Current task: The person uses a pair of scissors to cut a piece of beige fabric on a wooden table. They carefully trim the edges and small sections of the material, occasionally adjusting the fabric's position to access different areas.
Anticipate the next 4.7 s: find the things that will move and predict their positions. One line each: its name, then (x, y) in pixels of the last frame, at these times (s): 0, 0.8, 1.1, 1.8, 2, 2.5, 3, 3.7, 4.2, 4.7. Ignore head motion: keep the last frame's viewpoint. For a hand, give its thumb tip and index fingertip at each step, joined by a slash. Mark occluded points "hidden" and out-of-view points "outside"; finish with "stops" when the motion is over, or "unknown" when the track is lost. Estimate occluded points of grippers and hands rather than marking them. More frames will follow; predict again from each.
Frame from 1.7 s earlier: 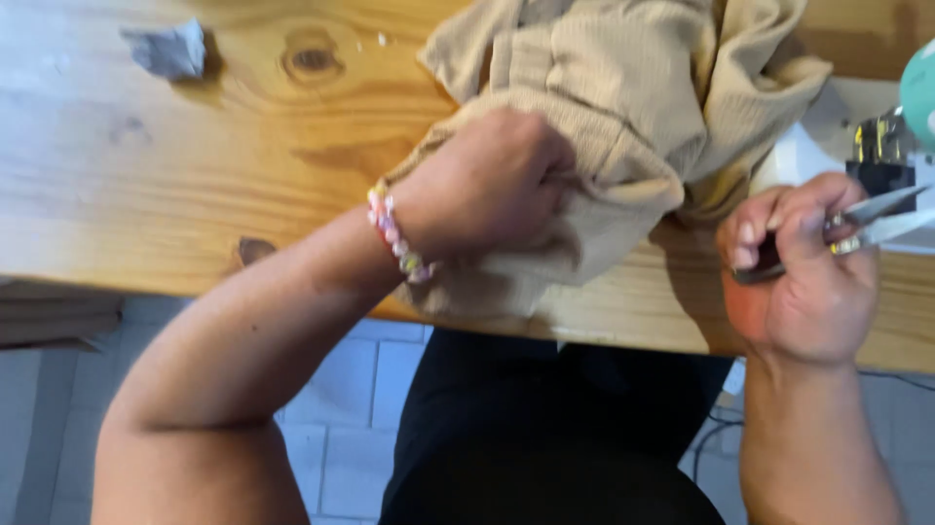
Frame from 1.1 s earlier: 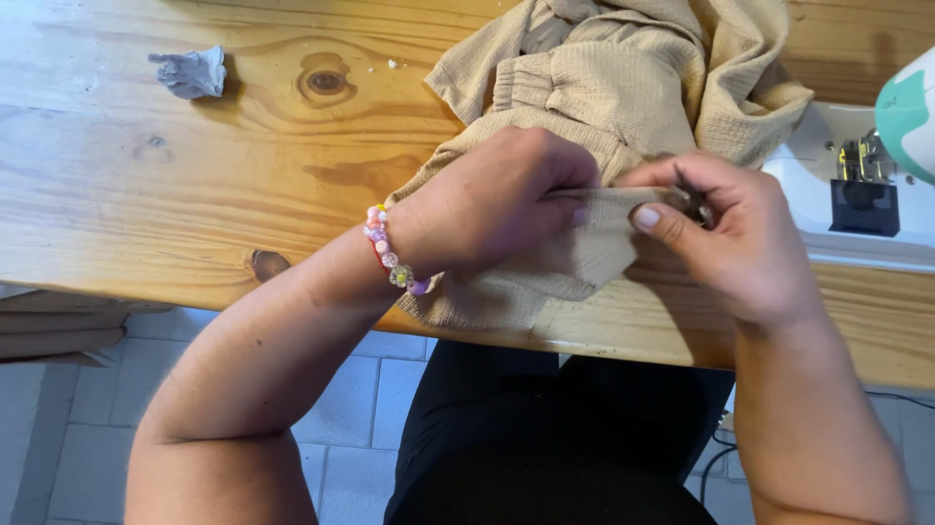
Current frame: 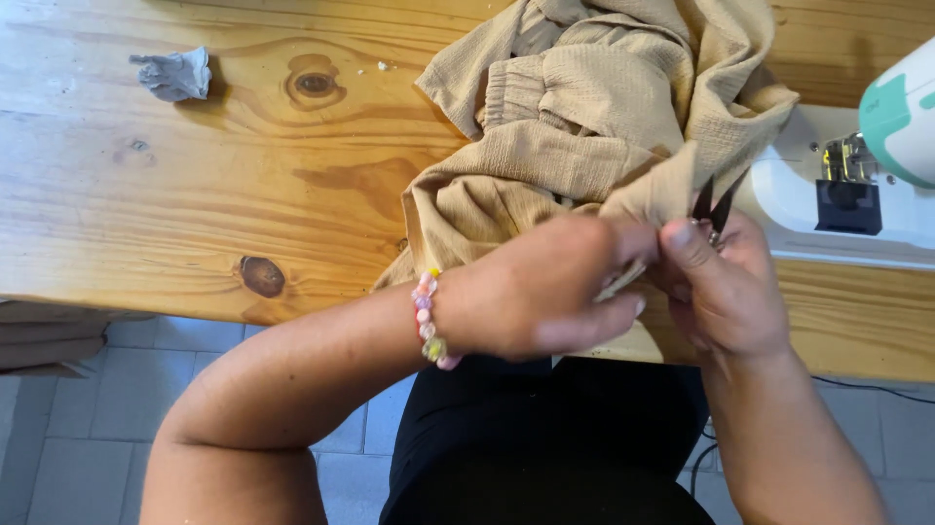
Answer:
beige fabric garment: (606, 153) (634, 134) (622, 140) (624, 144) (623, 141) (624, 144) (620, 163) (638, 113) (643, 140) (642, 121)
small dark scissors (thread snips): (707, 226) (736, 171) (729, 269) (690, 274) (708, 274) (723, 257) (885, 252) (758, 288) (799, 249) (711, 273)
left hand: (639, 305)/(628, 284) (640, 208)/(619, 220) (632, 198)/(579, 216) (627, 200)/(581, 224) (628, 201)/(574, 221) (624, 198)/(573, 222) (571, 139)/(535, 168) (681, 253)/(668, 223) (707, 237)/(669, 243) (651, 206)/(685, 190)
right hand: (674, 229)/(680, 254) (699, 174)/(707, 122) (657, 222)/(675, 213) (644, 222)/(645, 225) (648, 232)/(659, 233) (671, 224)/(687, 234) (849, 211)/(857, 226) (716, 278)/(703, 262) (773, 242)/(740, 260) (657, 293)/(665, 242)

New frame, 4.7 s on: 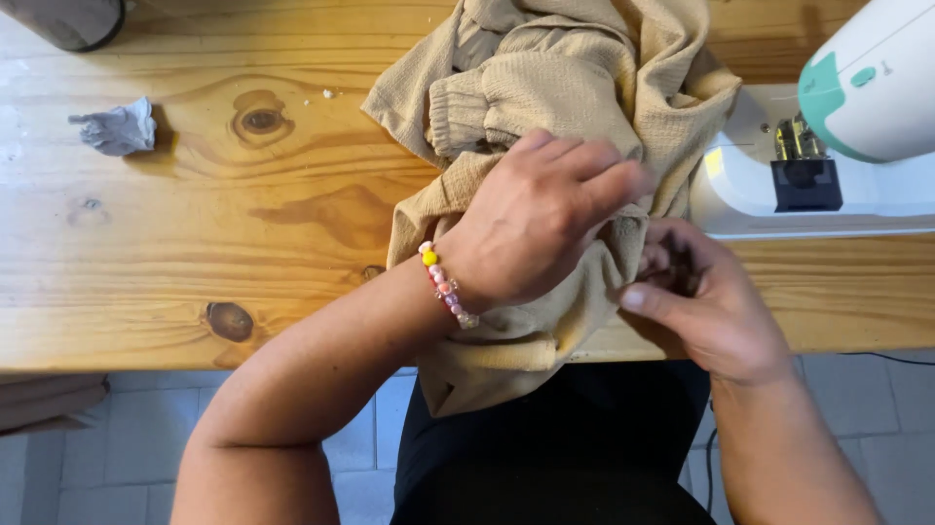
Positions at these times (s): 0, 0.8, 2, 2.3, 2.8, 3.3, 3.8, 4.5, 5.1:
beige fabric garment: (584, 124) (558, 141) (576, 126) (576, 126) (568, 128) stops
small dark scissors (thread snips): (675, 270) (622, 97) (642, 206) (663, 198) (649, 195) (644, 192) (649, 205) (646, 204) (619, 202)
left hand: (600, 212)/(630, 193) (534, 185)/(529, 206) (572, 194)/(570, 196) (572, 197)/(573, 201) (558, 193)/(563, 196) (568, 194)/(562, 201) (572, 199)/(568, 201) (581, 209)/(588, 209) (574, 194)/(580, 187)
right hand: (624, 295)/(627, 241) (610, 88)/(592, 38) (603, 205)/(605, 196) (617, 201)/(620, 190) (601, 192)/(607, 189) (608, 192)/(606, 198) (605, 193)/(607, 191) (604, 191)/(614, 189) (600, 194)/(621, 166)

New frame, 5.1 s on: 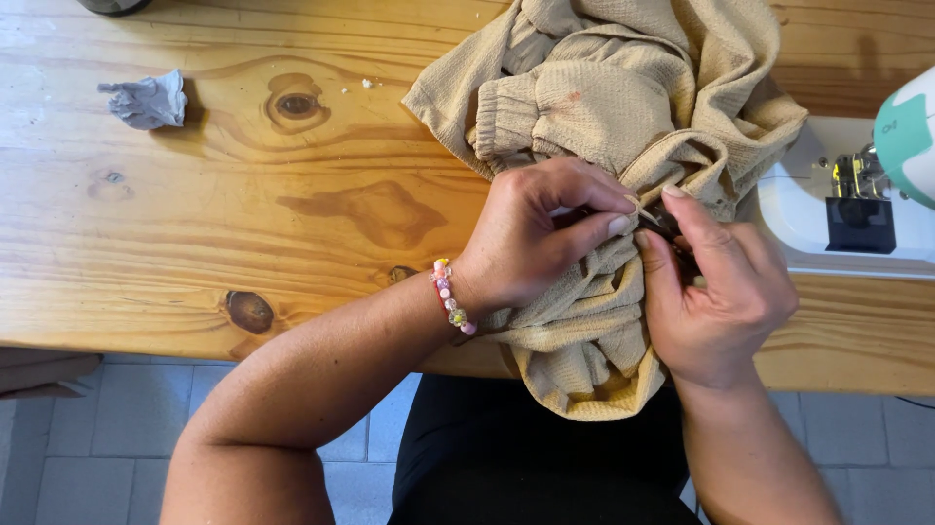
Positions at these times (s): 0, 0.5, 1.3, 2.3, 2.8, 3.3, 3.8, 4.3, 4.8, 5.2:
small dark scissors (thread snips): (669, 230) (668, 229) (669, 228) (711, 257) (701, 252) (696, 248) (667, 229) (665, 226) (663, 226) (715, 235)
right hand: (649, 221)/(675, 194) (649, 221)/(680, 193) (652, 220)/(677, 193) (656, 218)/(662, 217) (657, 219)/(659, 216) (657, 225)/(697, 174) (642, 217)/(677, 176) (644, 216)/(680, 176) (645, 217)/(682, 177) (669, 213)/(712, 173)

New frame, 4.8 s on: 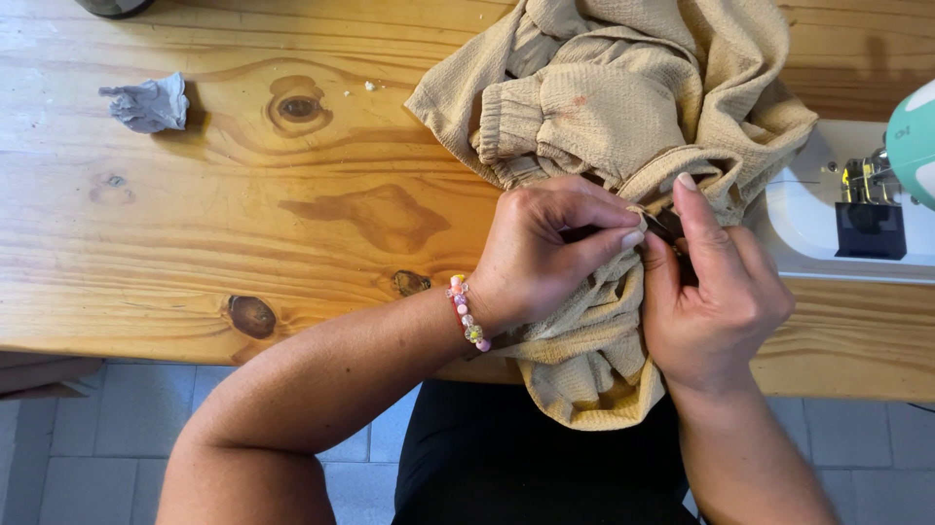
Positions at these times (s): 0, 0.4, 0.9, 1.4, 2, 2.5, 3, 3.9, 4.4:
small dark scissors (thread snips): (671, 233) (724, 242) (718, 253) (714, 250) (679, 239) (674, 239) (774, 258) (753, 252) (743, 248)
left hand: (642, 234)/(635, 228) (633, 229)/(634, 225) (628, 233)/(637, 231) (631, 235)/(636, 247) (634, 226)/(629, 220) (630, 228)/(633, 222) (615, 230)/(646, 226) (646, 232)/(640, 226) (644, 231)/(635, 247)
right hand: (652, 224)/(690, 184) (677, 220)/(721, 180) (668, 221)/(668, 221) (666, 226)/(668, 227) (650, 229)/(686, 189) (648, 228)/(683, 186) (711, 204)/(744, 160) (684, 201)/(698, 216) (685, 199)/(697, 215)

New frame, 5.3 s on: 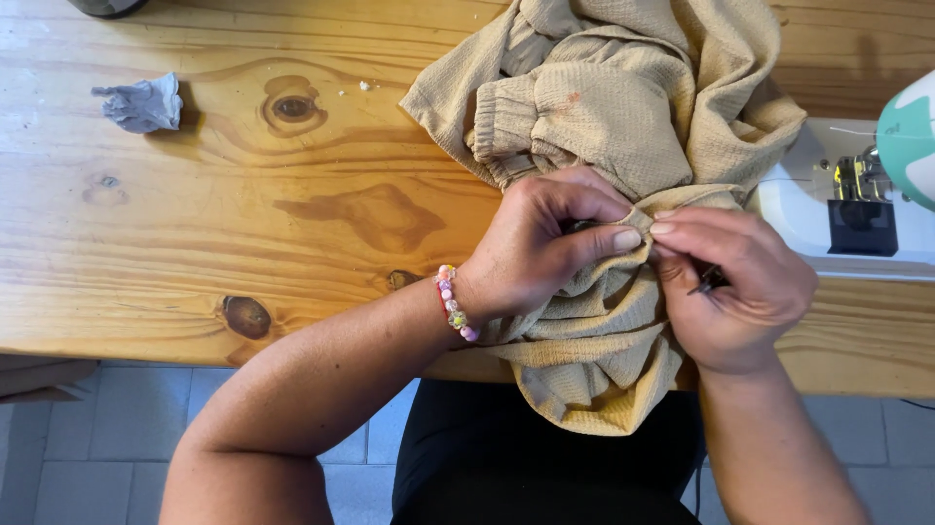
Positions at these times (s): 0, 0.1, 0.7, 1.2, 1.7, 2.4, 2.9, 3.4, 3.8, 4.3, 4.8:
small dark scissors (thread snips): (711, 279) (709, 281) (710, 284) (705, 285) (700, 252) stops
right hand: (657, 231)/(660, 235) (656, 234)/(659, 237) (660, 232)/(667, 233) (657, 237)/(656, 243) (657, 239)/(676, 221) (653, 232)/(674, 207) (652, 233)/(672, 209) (655, 230)/(671, 210) (653, 229)/(667, 207) (651, 231)/(671, 211) (660, 229)/(679, 209)

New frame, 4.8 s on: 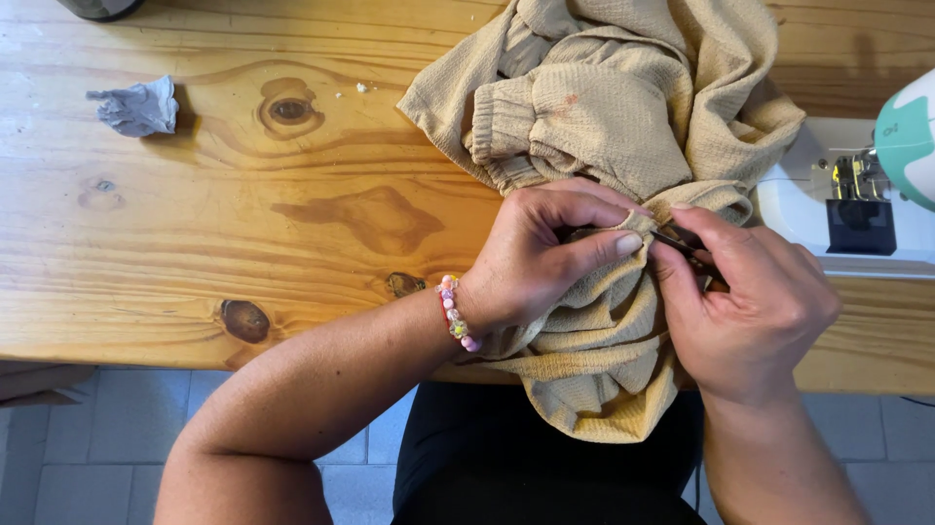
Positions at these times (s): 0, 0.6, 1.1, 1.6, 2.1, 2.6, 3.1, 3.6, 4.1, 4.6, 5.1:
left hand: (637, 242)/(644, 226) (638, 246)/(644, 229) (637, 243)/(652, 228) (638, 246)/(645, 229) (636, 245)/(645, 230) (637, 248)/(646, 232) (632, 244)/(641, 239) (637, 248)/(646, 230) (639, 247)/(647, 231) (637, 247)/(646, 242) (638, 249)/(635, 247)
right hand: (659, 231)/(678, 210) (657, 232)/(677, 209) (657, 233)/(682, 213) (659, 232)/(681, 212) (657, 235)/(680, 214) (655, 230)/(679, 210) (655, 236)/(686, 229) (659, 230)/(681, 222) (659, 234)/(680, 220) (657, 234)/(685, 226) (651, 235)/(667, 227)

